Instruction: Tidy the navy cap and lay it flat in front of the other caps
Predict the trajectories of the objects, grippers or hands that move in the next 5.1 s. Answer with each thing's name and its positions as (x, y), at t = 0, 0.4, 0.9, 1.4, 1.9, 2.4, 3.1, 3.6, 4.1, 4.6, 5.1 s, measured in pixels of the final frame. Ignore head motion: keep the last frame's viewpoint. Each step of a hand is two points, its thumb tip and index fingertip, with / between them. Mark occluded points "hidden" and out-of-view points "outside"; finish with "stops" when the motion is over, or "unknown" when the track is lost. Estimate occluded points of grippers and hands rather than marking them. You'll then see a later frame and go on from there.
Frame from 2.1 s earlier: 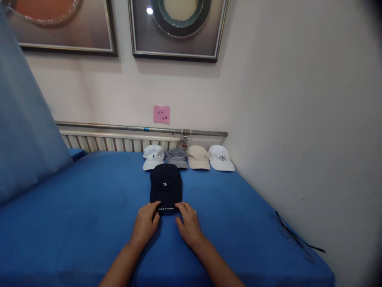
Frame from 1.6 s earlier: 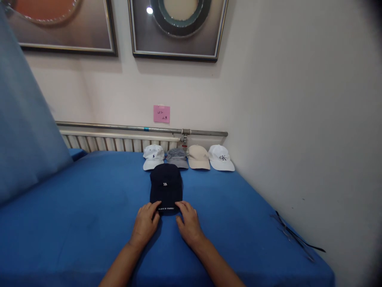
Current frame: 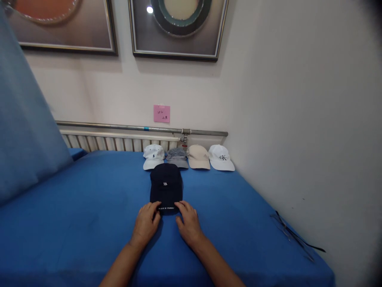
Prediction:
left hand: (157, 210)/(161, 203) (157, 210)/(162, 204) (157, 210)/(161, 203) (157, 210)/(161, 204) (157, 211)/(161, 203) (157, 211)/(162, 203) (158, 210)/(163, 204) (160, 208)/(161, 207) (159, 210)/(164, 208) (151, 182)/(150, 181) (157, 177)/(160, 176)
right hand: (180, 217)/(173, 202) (181, 216)/(174, 202) (180, 216)/(173, 202) (180, 217)/(173, 202) (180, 217)/(173, 202) (180, 217)/(173, 202) (179, 216)/(173, 204) (173, 215)/(171, 206) (175, 216)/(170, 204) (181, 192)/(180, 186) unknown

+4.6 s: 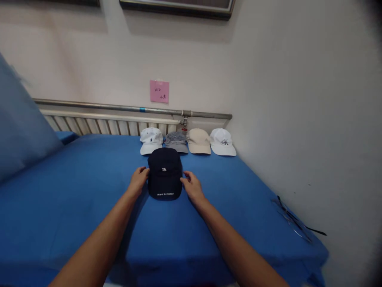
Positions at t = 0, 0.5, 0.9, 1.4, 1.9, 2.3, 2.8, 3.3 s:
left hand: (149, 168)/(148, 167) (156, 163)/(159, 161) (159, 162)/(165, 163) (160, 162)/(166, 160) (157, 159)/(164, 158) (158, 160)/(165, 158) (160, 160)/(167, 159) (160, 160)/(169, 160)

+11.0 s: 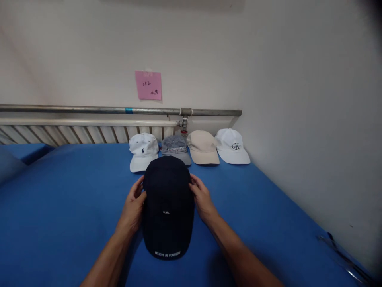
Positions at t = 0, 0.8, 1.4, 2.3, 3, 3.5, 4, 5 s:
navy baseball cap: (168, 207) (167, 205) (167, 204) (166, 203) stops
left hand: (152, 187)/(145, 176) (150, 195)/(145, 183) (147, 195)/(144, 183) (161, 191)/(149, 179) unknown
right hand: (188, 184)/(188, 174) (187, 189)/(187, 180) (189, 193)/(187, 183) (188, 192)/(184, 185) (172, 227)/(176, 232) (162, 245)/(166, 245) (172, 243)/(172, 244) (174, 242)/(178, 243)

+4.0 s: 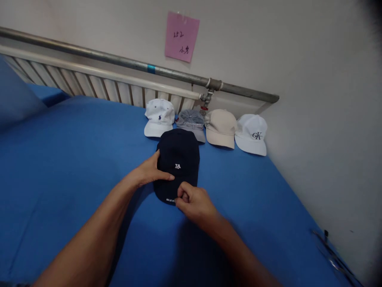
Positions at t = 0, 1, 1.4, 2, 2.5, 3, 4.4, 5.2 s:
right hand: (179, 201)/(180, 201) (182, 201)/(185, 202) (184, 201)/(187, 201) (187, 201)/(188, 200) (179, 202)/(183, 202) (175, 199)/(179, 201) (185, 199)/(187, 198) (191, 199)/(194, 201)

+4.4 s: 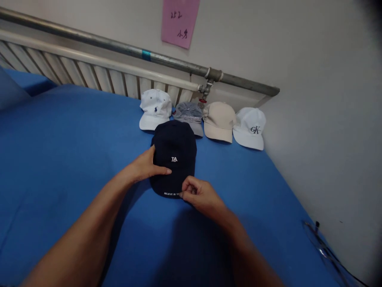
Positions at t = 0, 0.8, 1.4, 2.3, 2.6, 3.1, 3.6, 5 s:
right hand: (182, 193)/(184, 193) (188, 194)/(191, 195) (187, 193)/(192, 195) (185, 194)/(192, 196) (185, 194)/(191, 196) (170, 192)/(172, 194) (167, 190)/(168, 191) (184, 191)/(187, 191)

